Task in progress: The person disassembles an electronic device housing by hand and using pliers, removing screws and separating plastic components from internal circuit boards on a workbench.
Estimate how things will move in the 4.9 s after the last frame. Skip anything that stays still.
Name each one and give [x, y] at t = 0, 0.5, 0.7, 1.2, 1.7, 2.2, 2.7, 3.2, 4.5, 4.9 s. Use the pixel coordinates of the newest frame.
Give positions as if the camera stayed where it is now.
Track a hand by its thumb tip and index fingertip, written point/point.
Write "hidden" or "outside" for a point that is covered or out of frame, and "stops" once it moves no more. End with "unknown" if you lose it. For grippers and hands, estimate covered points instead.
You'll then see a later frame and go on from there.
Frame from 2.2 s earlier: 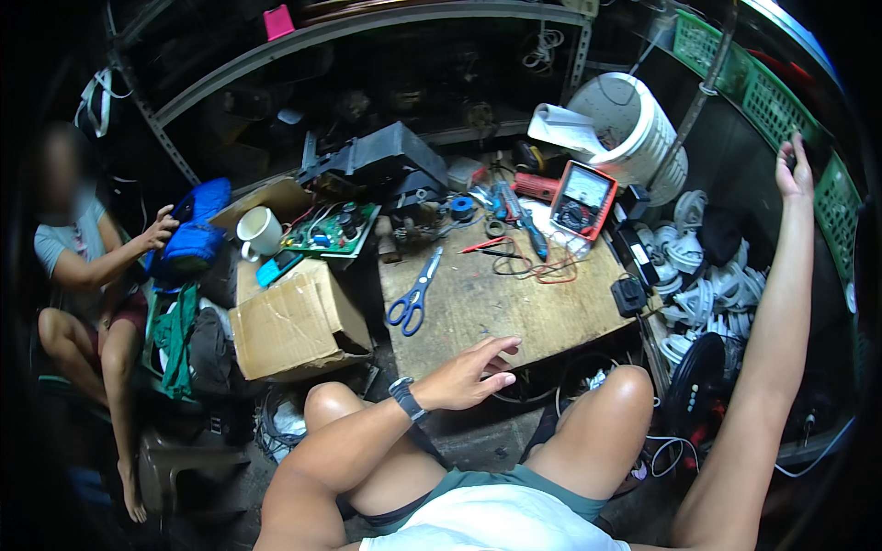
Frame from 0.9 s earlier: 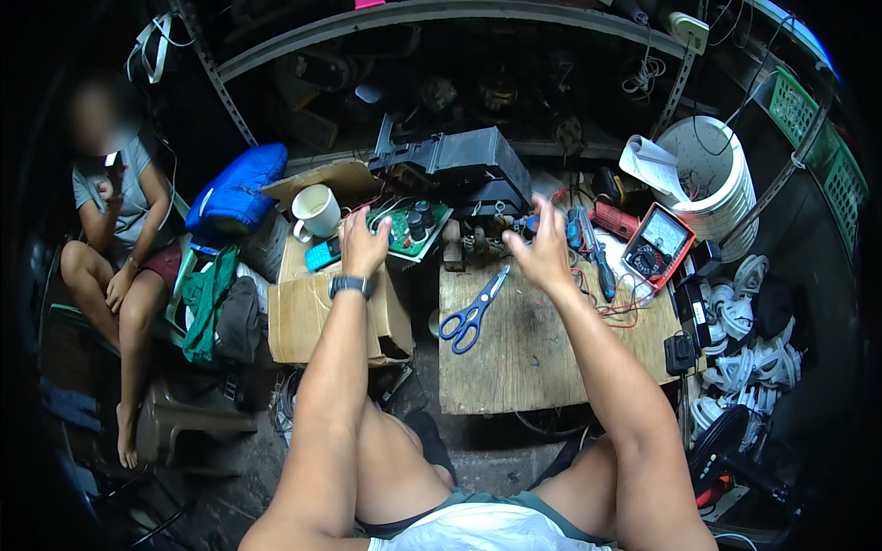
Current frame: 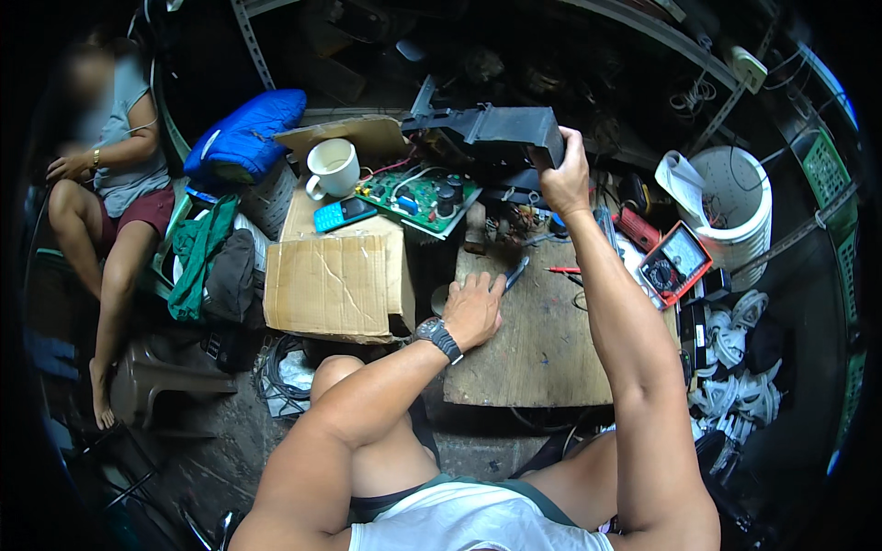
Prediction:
blue-handled scissors: [507, 281] [344, 283] [296, 275] [325, 253] stops
black device housing with metal brackets: [493, 142] [493, 139] [487, 141] [490, 136] [487, 140] [504, 138] [528, 139] [610, 190] [574, 279] [565, 278]
green circuit board: [420, 197] [420, 197] [420, 197] [420, 197] [416, 193] [426, 186] [427, 179] [494, 223] [508, 346] [495, 351]
left hand: [495, 312]/[499, 281] [325, 312]/[332, 274] [281, 298]/[287, 267] [335, 250]/[333, 217] [407, 208]/[399, 210] [434, 200]/[413, 202] [440, 200]/[414, 193] [473, 243]/[464, 224] [487, 385]/[469, 363] [479, 381]/[465, 362]
right hand: [528, 146]/[555, 131] [530, 151]/[560, 134] [524, 151]/[554, 136] [528, 148]/[558, 131] [526, 152]/[557, 134] [541, 148]/[570, 133] [576, 148]/[596, 140] [673, 213]/[673, 209] [640, 354]/[634, 316] [625, 369]/[627, 310]

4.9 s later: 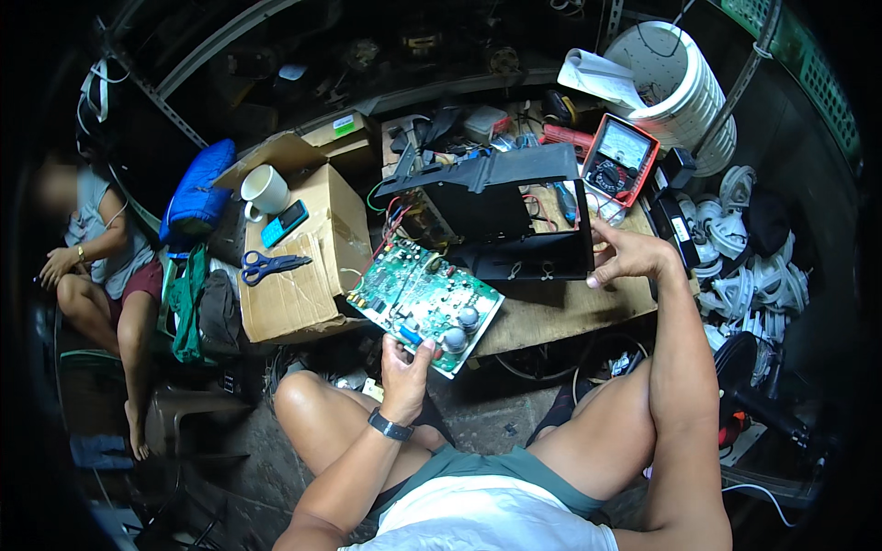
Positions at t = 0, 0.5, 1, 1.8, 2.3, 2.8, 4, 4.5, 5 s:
black device housing with metal brackets: [493, 214] [482, 170] [490, 170] [481, 257] [485, 245] [498, 250] [474, 256] stops
green circuit board: [426, 303] [449, 303] [449, 311] stops
left hand: [430, 340]/[416, 325] [462, 346]/[447, 329] [372, 259]/[374, 249] [403, 236]/[398, 225] [405, 234]/[393, 215] [423, 229]/[419, 224] [369, 246]/[368, 232] stops
right hand: [593, 288]/[582, 226] [602, 215]/[574, 160] [603, 209]/[574, 155] [620, 287]/[591, 239] [615, 266]/[606, 227] [635, 272]/[628, 249] [671, 455]/[668, 454] [613, 444]/[635, 427] [613, 443]/[641, 431]

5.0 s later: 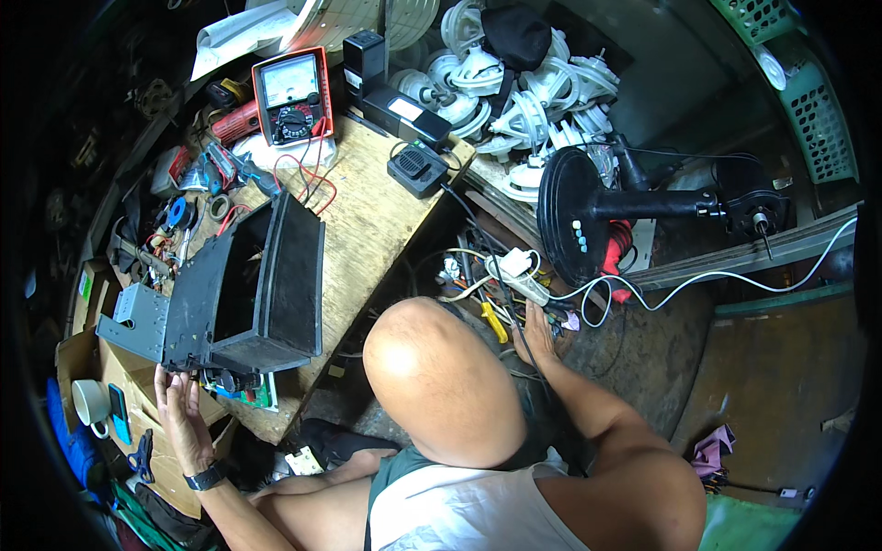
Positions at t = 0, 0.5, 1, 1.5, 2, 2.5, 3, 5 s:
black device housing with metal brackets: [241, 293] [237, 290] [241, 293] [242, 293] [239, 284] [216, 295] [187, 303] [191, 303]
yellow and black handled pliers: hidden hidden hidden hidden [613, 323] [479, 197] [202, 309] [241, 313]
left hand: [168, 382]/[162, 364] [172, 382]/[165, 364] [179, 379]/[171, 363] [167, 336]/[188, 330] [166, 325]/[176, 323] [148, 336]/[153, 325] [149, 344]/[154, 334] [157, 349]/[152, 326]
right hand: [516, 329]/[532, 299] [508, 329]/[530, 300] [511, 328]/[528, 300] [545, 320]/[550, 314] [637, 351]/[627, 354] [480, 239]/[453, 187] [258, 303]/[212, 295] [295, 329]/[257, 310]

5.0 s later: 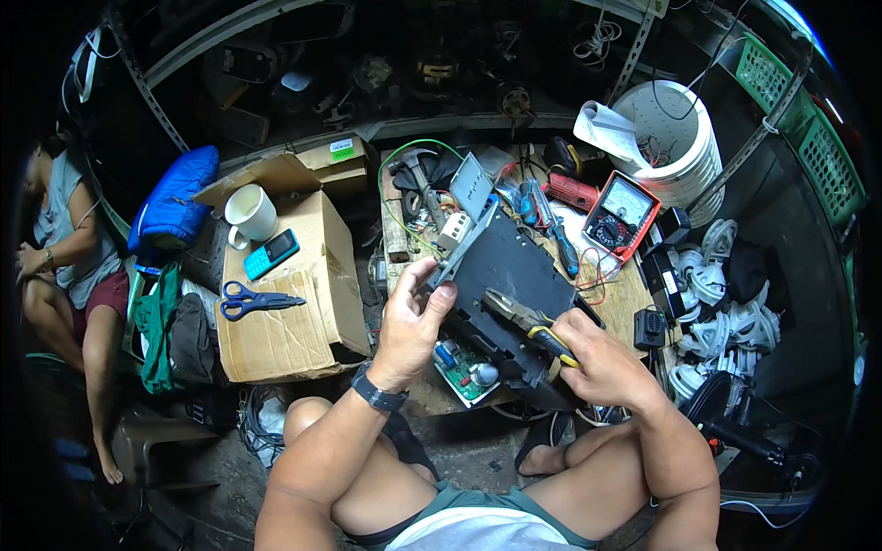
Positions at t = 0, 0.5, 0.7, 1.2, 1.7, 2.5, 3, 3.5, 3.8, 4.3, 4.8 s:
black device housing with metal brackets: [513, 289] [507, 293] [516, 312] [520, 314] [526, 317] [520, 308] stops
yellow and black handled pliers: [535, 328] [539, 332] [546, 323] [537, 316] [539, 310] [541, 310] [535, 356] [536, 356] [542, 359] [534, 362] [540, 358]
left hand: [453, 286]/[439, 260] [452, 320]/[443, 255] [464, 329]/[444, 249] [475, 332]/[446, 246] [474, 329]/[441, 243] [452, 315]/[450, 270] stops
right hand: [565, 368]/[552, 337] [581, 375]/[569, 345] [595, 353]/[585, 325] [586, 344]/[582, 311] [593, 334]/[589, 301] [560, 356]/[574, 326] [564, 414]/[560, 371] stops

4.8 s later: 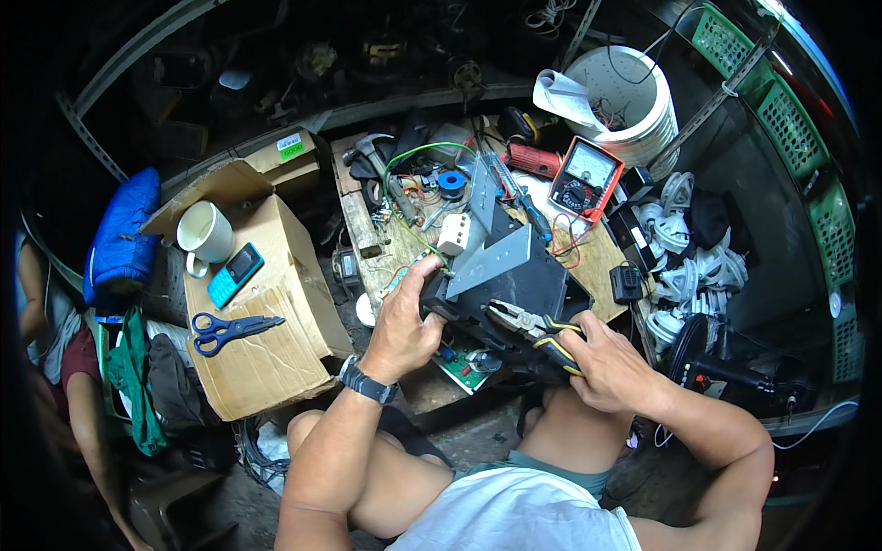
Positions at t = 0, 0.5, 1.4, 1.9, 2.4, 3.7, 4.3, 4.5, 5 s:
black device housing with metal brackets: [515, 288] [516, 289] [515, 291] [512, 295] [511, 294] [507, 280] [496, 282] stops
yellow and black handled pliers: [539, 331] [537, 332] [538, 331] [543, 324] [563, 305] [530, 192] [511, 187] [505, 188] [513, 187]
left hand: [448, 305]/[436, 259] [445, 306]/[437, 259] [445, 306]/[437, 259] [434, 312]/[442, 263] [426, 313]/[438, 260] [445, 291]/[429, 258] [424, 284]/[422, 244] [434, 294]/[437, 264] [424, 286]/[428, 253]
right hand: [572, 376]/[562, 343] [571, 371]/[564, 347] [577, 366]/[566, 342] [592, 347]/[576, 329] [584, 353]/[572, 326] [526, 234]/[524, 212] [502, 219]/[498, 204] [499, 220]/[494, 205] [507, 223]/[499, 205]

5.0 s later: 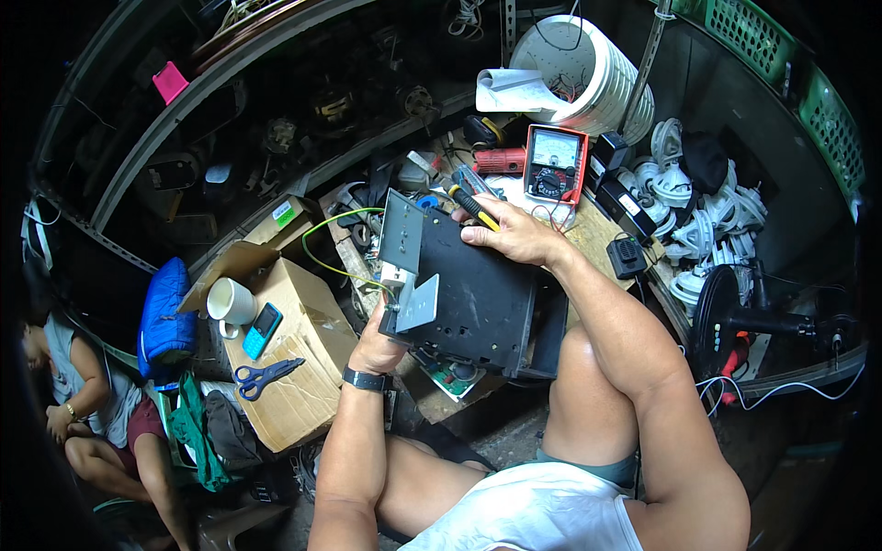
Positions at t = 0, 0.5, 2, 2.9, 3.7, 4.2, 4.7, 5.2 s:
black device housing with metal brackets: [471, 293] [453, 300] [472, 315] [478, 314] [475, 303] stops
yellow and black handled pliers: [463, 201] [470, 225] [416, 225] [415, 221] [531, 290] [510, 245] [503, 176] [441, 208]
left hand: [410, 310]/[411, 279] [402, 305]/[410, 276] [415, 292]/[430, 278] [415, 292]/[422, 254] [430, 289]/[425, 250] [416, 279]/[421, 245] stops
right hand: [462, 236]/[458, 221] [459, 279]/[465, 238] [402, 301]/[400, 253] [393, 315]/[398, 257] [540, 319]/[532, 300] [577, 236]/[551, 203] [567, 162]/[533, 138] [482, 184]/[452, 181]

